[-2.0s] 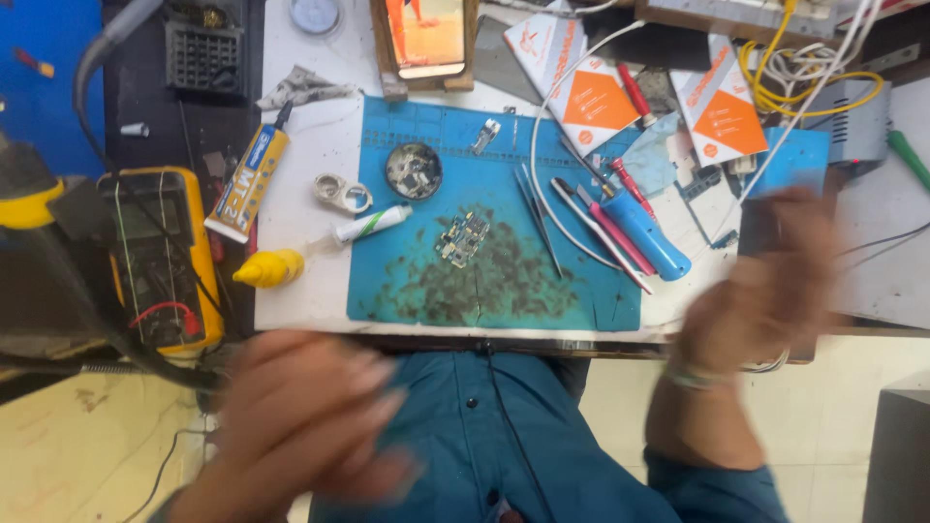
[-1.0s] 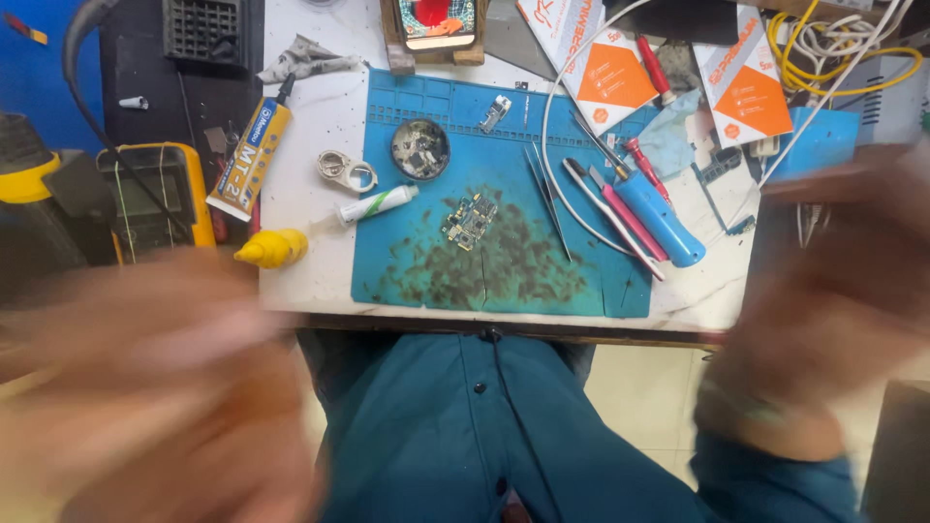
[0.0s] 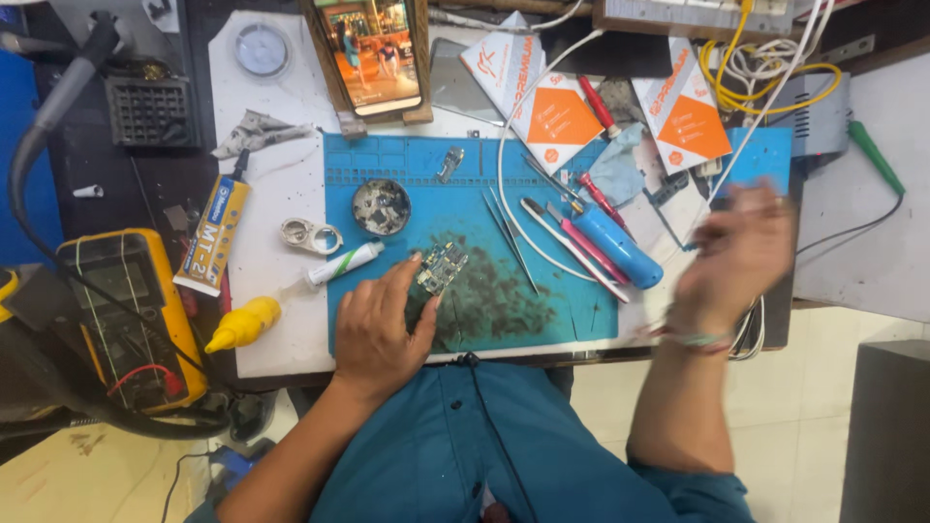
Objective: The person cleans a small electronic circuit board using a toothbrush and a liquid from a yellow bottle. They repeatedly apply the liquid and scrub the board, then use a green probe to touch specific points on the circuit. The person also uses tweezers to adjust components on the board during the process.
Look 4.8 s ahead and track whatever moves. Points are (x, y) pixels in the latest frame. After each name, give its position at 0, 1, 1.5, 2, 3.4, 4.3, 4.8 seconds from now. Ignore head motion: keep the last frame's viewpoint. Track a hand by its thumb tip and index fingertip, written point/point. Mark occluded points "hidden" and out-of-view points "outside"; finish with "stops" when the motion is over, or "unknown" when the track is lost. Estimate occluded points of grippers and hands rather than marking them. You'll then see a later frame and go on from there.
green-handled soldering iron probe: (873, 154) (544, 285) (508, 301) (501, 298) (534, 290) (515, 293) (509, 292)
left hand: (435, 304)/(414, 257) (433, 301)/(426, 282) (428, 299)/(427, 283) (427, 300)/(426, 284) (436, 311)/(426, 251) (443, 302)/(426, 276) (442, 304)/(426, 279)
right hand: (760, 202)/(761, 189) (542, 277)/(547, 259) (498, 285)/(500, 288) (488, 287)/(493, 290) (521, 276)/(525, 265) (496, 287)/(502, 286) (485, 291)/(495, 291)

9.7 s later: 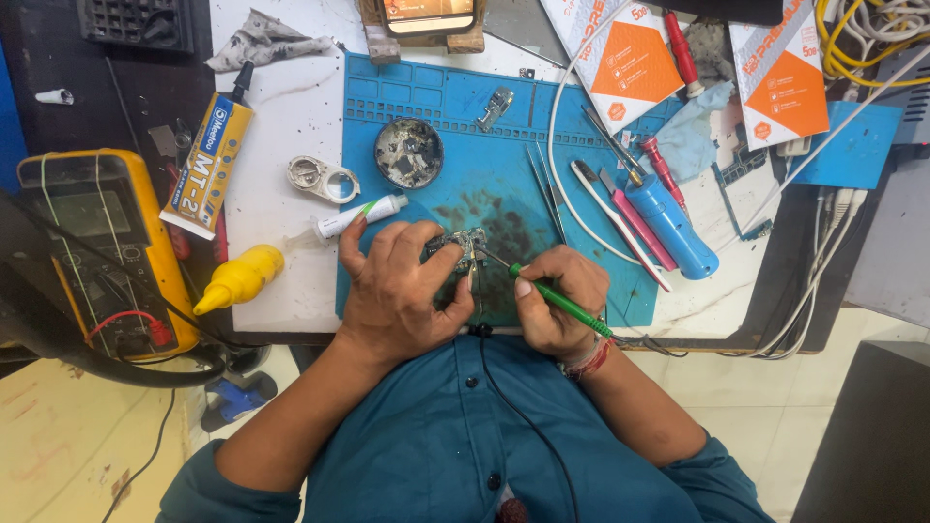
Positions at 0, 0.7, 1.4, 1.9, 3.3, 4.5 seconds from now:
small circuit board: (464, 247) (462, 243) (464, 226) stops
green-handled soldering iron probe: (557, 298) (558, 296) (562, 277) (556, 269) stops
left hand: (466, 280)/(454, 250) (465, 281)/(457, 244) (461, 263)/(457, 231) (460, 261)/(455, 226) (464, 263)/(461, 233) (469, 267)/(462, 232)
right hand: (524, 275)/(531, 272) (523, 271)/(530, 268) (529, 252)/(535, 248) (521, 244)/(528, 241) (531, 243)/(536, 240) (531, 242)/(535, 240)

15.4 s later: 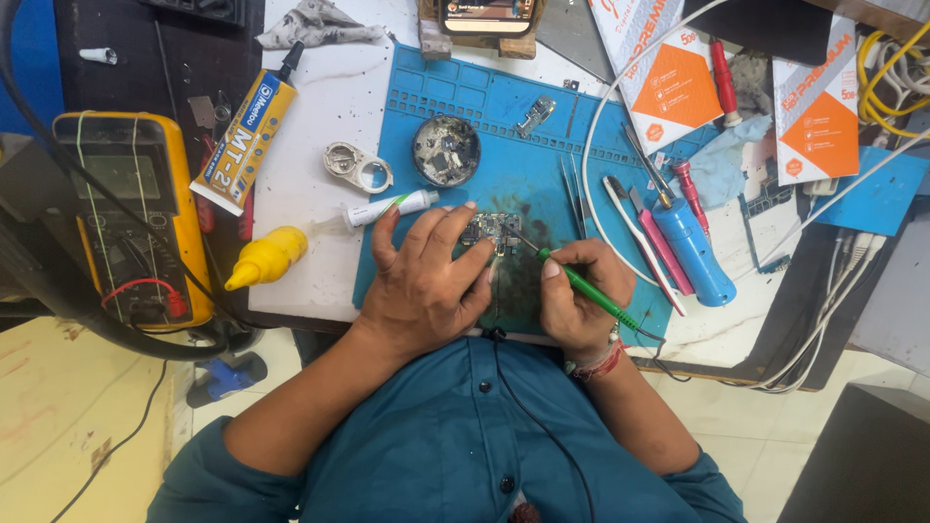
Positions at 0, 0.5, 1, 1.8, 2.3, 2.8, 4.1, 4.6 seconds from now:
green-handled soldering iron probe: (583, 285) (582, 285) (581, 285) (580, 286) (601, 300) (834, 358) outside hidden
right hand: (554, 257)/(559, 255) (554, 256)/(558, 255) (555, 257)/(558, 255) (552, 258)/(558, 256) (574, 268)/(580, 268) (815, 302)/(820, 307) outside (587, 273)/(600, 273)

